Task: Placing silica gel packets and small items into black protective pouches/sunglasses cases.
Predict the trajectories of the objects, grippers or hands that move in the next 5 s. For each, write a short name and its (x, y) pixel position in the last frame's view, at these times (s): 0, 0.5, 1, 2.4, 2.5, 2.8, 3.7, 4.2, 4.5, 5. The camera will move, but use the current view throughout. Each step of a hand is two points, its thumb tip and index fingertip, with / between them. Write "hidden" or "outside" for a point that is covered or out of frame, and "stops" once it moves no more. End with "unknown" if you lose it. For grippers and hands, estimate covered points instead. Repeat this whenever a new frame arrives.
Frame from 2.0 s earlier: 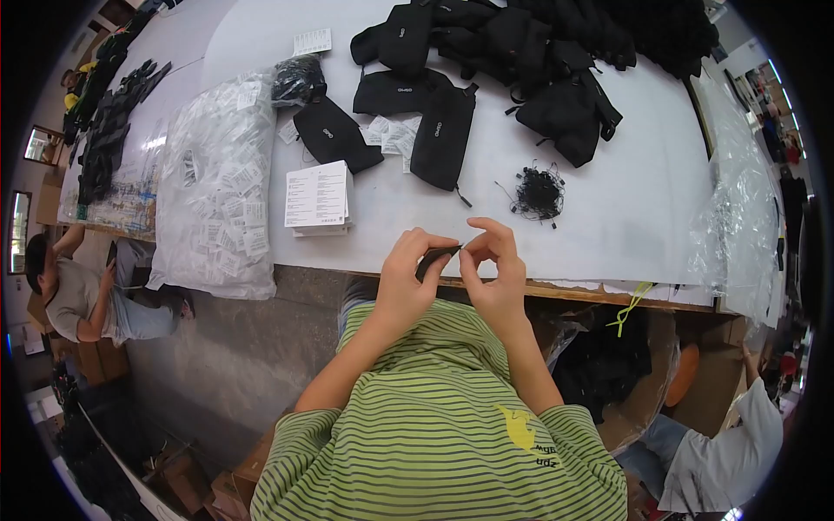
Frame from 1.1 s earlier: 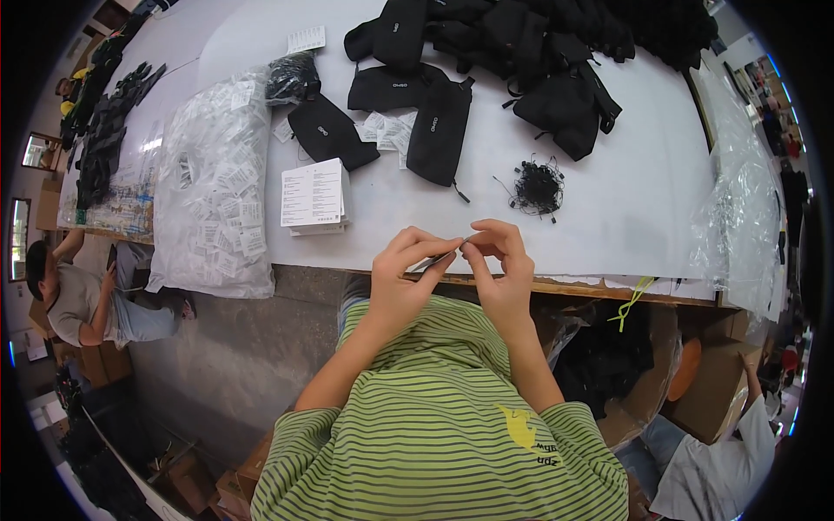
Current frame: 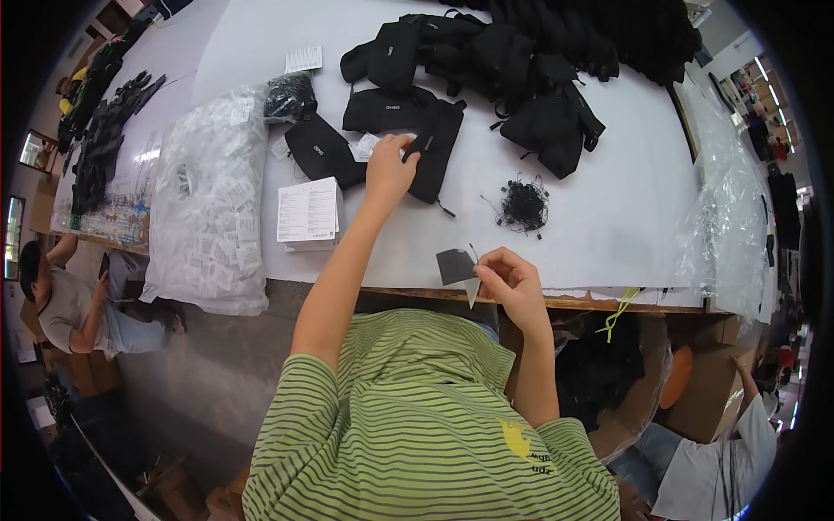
black zippered pouch: (435, 147) (439, 226) (418, 231) (410, 243) (410, 242) (405, 234) (396, 236) (396, 236) (396, 236) (430, 251)
black and white hang tag: (456, 267) (510, 305) hidden (514, 267) (513, 267) (472, 276) (441, 302) (436, 281) (434, 290) (507, 271)
thin black tag string: (474, 254) (511, 265) (480, 273) (510, 273) (505, 277) (431, 290) (435, 290) (436, 305) (435, 310) (486, 284)
left hand: (416, 155)/(411, 144) (437, 254)/(452, 245) (449, 292)/(452, 283) (418, 312)/(413, 294) (418, 311)/(414, 293) (418, 303)/(409, 288) (410, 304)/(407, 296) (427, 315)/(425, 309) (429, 316)/(427, 309) (432, 235)/(447, 225)
right hand: (476, 270)/(477, 272) (515, 278)/(515, 281) (484, 289)/(489, 287) (509, 279)/(512, 278) (505, 281)/(508, 279) (439, 294)/(441, 289) (459, 293)/(467, 281) (444, 301)/(446, 298) (441, 305)/(444, 305) (516, 278)/(518, 278)

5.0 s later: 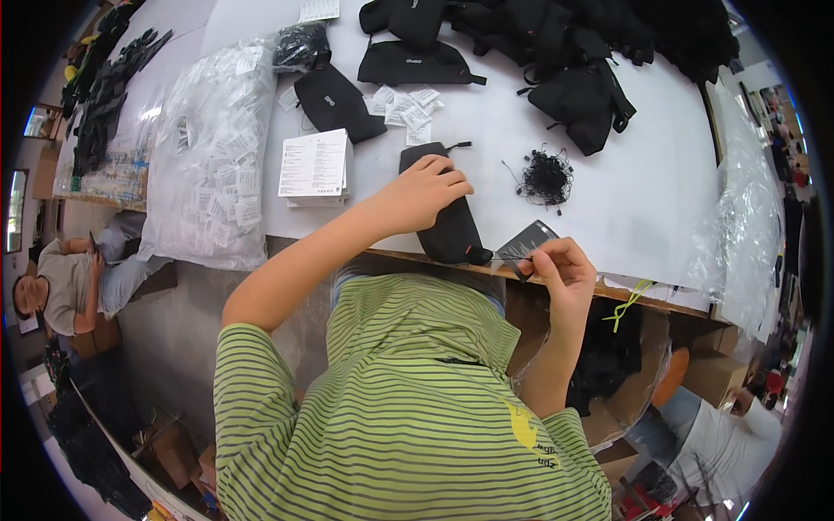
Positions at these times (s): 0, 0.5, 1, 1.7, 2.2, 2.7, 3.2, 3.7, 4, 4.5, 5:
black zippered pouch: (444, 215) (434, 205) (437, 199) (445, 178) (475, 271) (478, 281) (482, 283) (480, 280) (477, 272) (457, 274) (482, 233)
black and white hang tag: (526, 246) (526, 239) (528, 233) (592, 236) (562, 226) (586, 237) (598, 230) (564, 230) (481, 250) hidden hidden
thin black tag string: (503, 258) (498, 233) (501, 218) (542, 210) (546, 259) (557, 277) hidden hidden hidden hidden hidden
white silica gel packet: (418, 134) (418, 134) (418, 134) (418, 134) (418, 134) (418, 134) (418, 134) (418, 134) (418, 134) (449, 144) (484, 156)
left hand: (447, 199)/(464, 189) (418, 217)/(423, 206) (424, 206)/(425, 194) (432, 190)/(429, 178) (452, 283)/(447, 271) (457, 294)/(452, 281) (460, 297)/(454, 287) (457, 293)/(457, 282) (467, 284)/(470, 272) (435, 152)/(433, 131) (467, 165)/(468, 159)
right hand: (536, 255)/(537, 255) (558, 245)/(558, 245) (531, 241)/(553, 217) (602, 245)/(598, 243) (598, 230)/(578, 206) (598, 226)/(575, 231) (613, 225)/(595, 234) (568, 221)/(568, 247) (492, 263)/(498, 265) (478, 303)/(493, 289) (506, 275)/(518, 266)

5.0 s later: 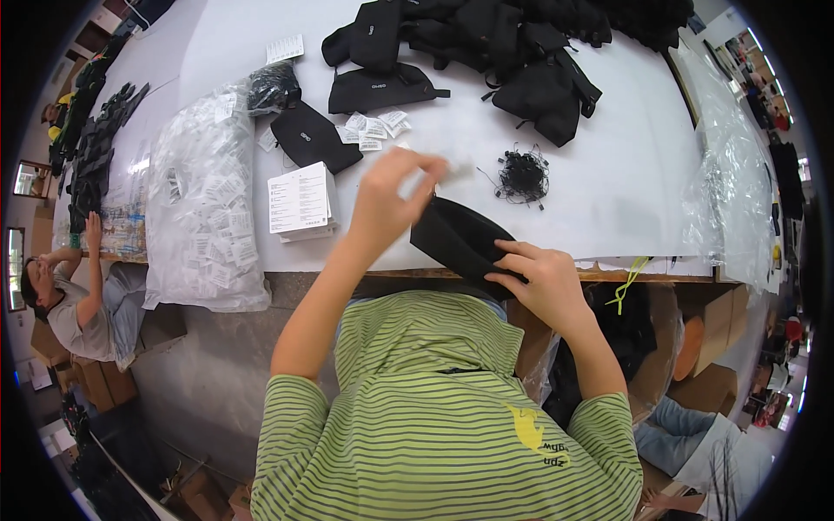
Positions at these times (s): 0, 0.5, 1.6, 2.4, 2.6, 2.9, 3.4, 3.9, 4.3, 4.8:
black zippered pouch: (464, 242) (428, 202) (425, 208) (448, 229) (446, 240) (533, 188) (611, 174) stops
black and white hang tag: hidden hidden hidden hidden hidden hidden (299, 199) (291, 201) (304, 201) (406, 233)
thin black tag string: hidden hidden hidden hidden hidden hidden hidden hidden (585, 108) (450, 222)
left hand: (438, 180)/(438, 173) (425, 219)/(427, 195) (422, 192)/(428, 192) (400, 213)/(393, 169) (401, 228)/(412, 206) (388, 223)/(400, 205) (271, 193)/(252, 183) (287, 213)/(262, 202) (293, 212)/(282, 199) (426, 232)/(414, 213)
right hand: (495, 278)/(505, 267) (480, 244)/(489, 241) (469, 269)/(476, 264) (502, 254)/(508, 210) (508, 257)/(503, 226) (585, 224)/(586, 198) (548, 199)/(551, 190) (490, 175)/(494, 169) (577, 119)/(580, 122) (453, 224)/(457, 218)

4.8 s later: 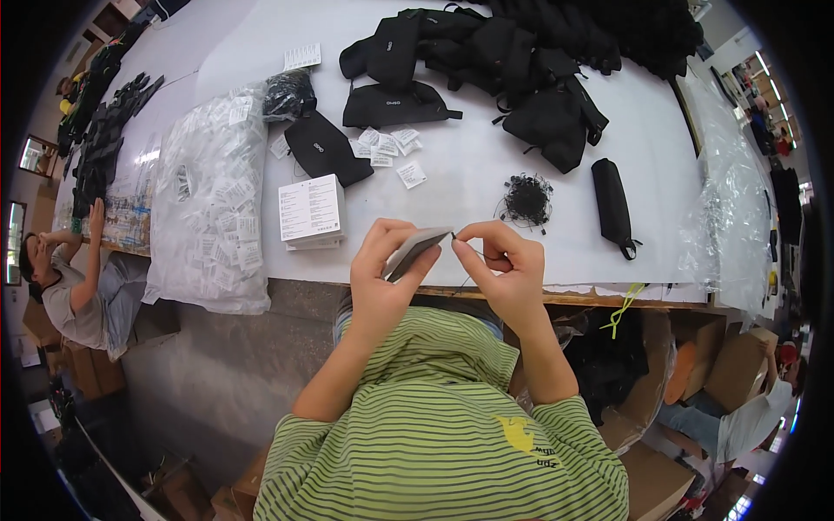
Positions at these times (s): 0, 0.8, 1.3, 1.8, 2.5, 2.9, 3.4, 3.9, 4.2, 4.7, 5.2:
black zippered pouch: (394, 106) (394, 106) (394, 106) (385, 107) (442, 161) (441, 163) (441, 163) (441, 163) (441, 163) (446, 170) (463, 203)
black and white hang tag: (414, 251) (434, 270) (435, 287) (476, 286) (483, 271) (484, 262) (466, 283) (477, 234) (467, 290) (491, 277) (458, 282)
thin black tag string: (457, 244) (460, 252) (455, 263) (498, 260) (517, 243) (509, 245) (482, 265) (475, 266) (480, 258) (507, 247) (470, 266)
left hand: (433, 252)/(423, 233) (435, 270)/(449, 250) (449, 264)/(447, 263) (446, 123)/(450, 108) (464, 235)/(459, 208) (484, 273)/(488, 247) (474, 266)/(470, 260) (470, 262)/(467, 258) (447, 228)/(441, 224) (461, 233)/(450, 229) (457, 263)/(454, 258)
right hand: (460, 246)/(465, 239) (463, 258)/(465, 248) (465, 267)/(463, 264) (506, 253)/(503, 255) (531, 231)/(526, 229) (529, 235)/(521, 233) (485, 271)/(487, 270) (476, 275)/(477, 259) (479, 269)/(477, 268) (504, 257)/(502, 258) (471, 268)/(473, 259)

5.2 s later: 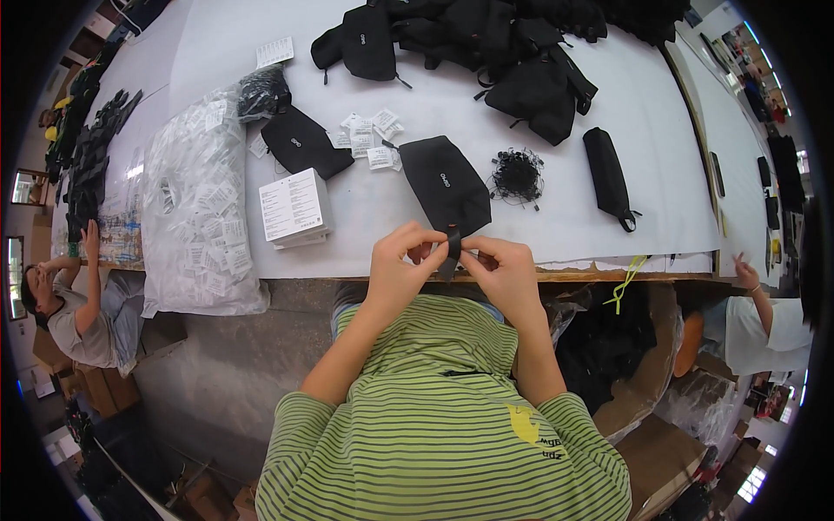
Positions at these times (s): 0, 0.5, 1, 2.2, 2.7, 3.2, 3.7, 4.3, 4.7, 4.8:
black zippered pouch: (446, 185) (441, 193) (441, 193) (436, 223) (449, 231) (448, 261) (431, 236) (429, 283) (438, 295) (440, 296)
black and white hang tag: (448, 267) (449, 269) (473, 254) hidden (498, 316) (482, 320) (476, 279) (595, 233) (520, 226) (517, 223)
thin black tag string: (460, 250) (475, 249) (474, 274) hidden hidden hidden hidden (540, 255) (528, 277) hidden
left hand: (446, 247)/(443, 243) (428, 247)/(425, 244) (460, 271)/(456, 269) (480, 313)/(475, 313) (449, 264)/(448, 245) (432, 279)/(435, 261) (427, 256)/(420, 241) (412, 289)/(408, 276) (431, 311)/(426, 298) (430, 312)/(427, 299)
right hand: (461, 252)/(462, 242) (506, 249)/(516, 239) (490, 255)/(497, 236) (455, 250)/(459, 229) (475, 237)/(468, 223) (474, 258)/(465, 247) (469, 280)/(479, 240) (600, 233)/(590, 231) (524, 229)/(505, 227) (531, 214)/(515, 210)

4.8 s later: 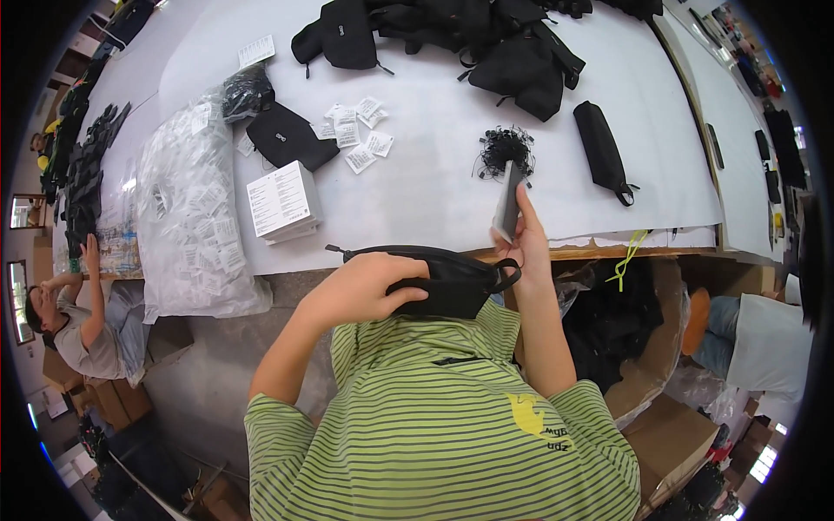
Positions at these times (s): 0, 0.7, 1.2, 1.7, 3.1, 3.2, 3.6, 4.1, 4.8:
black zippered pouch: (430, 280) (430, 272) (432, 264) (425, 203) (433, 243) (415, 227) (380, 203) (372, 200) (419, 230)
left hand: (423, 298)/(419, 285) (403, 198)/(396, 186) (392, 164)/(383, 154) (414, 212)/(395, 181) (439, 233)/(438, 213) (415, 211)/(419, 197) (372, 187)/(391, 184) (365, 189)/(373, 180) (372, 229)/(337, 187)
right hand: (522, 191)/(506, 189) (455, 292)/(469, 266) (462, 280)/(475, 264) (460, 241)/(467, 225) (477, 194)/(484, 189) (455, 226)/(464, 222) (434, 277)/(442, 269) (441, 268)/(439, 243) (464, 239)/(466, 195)

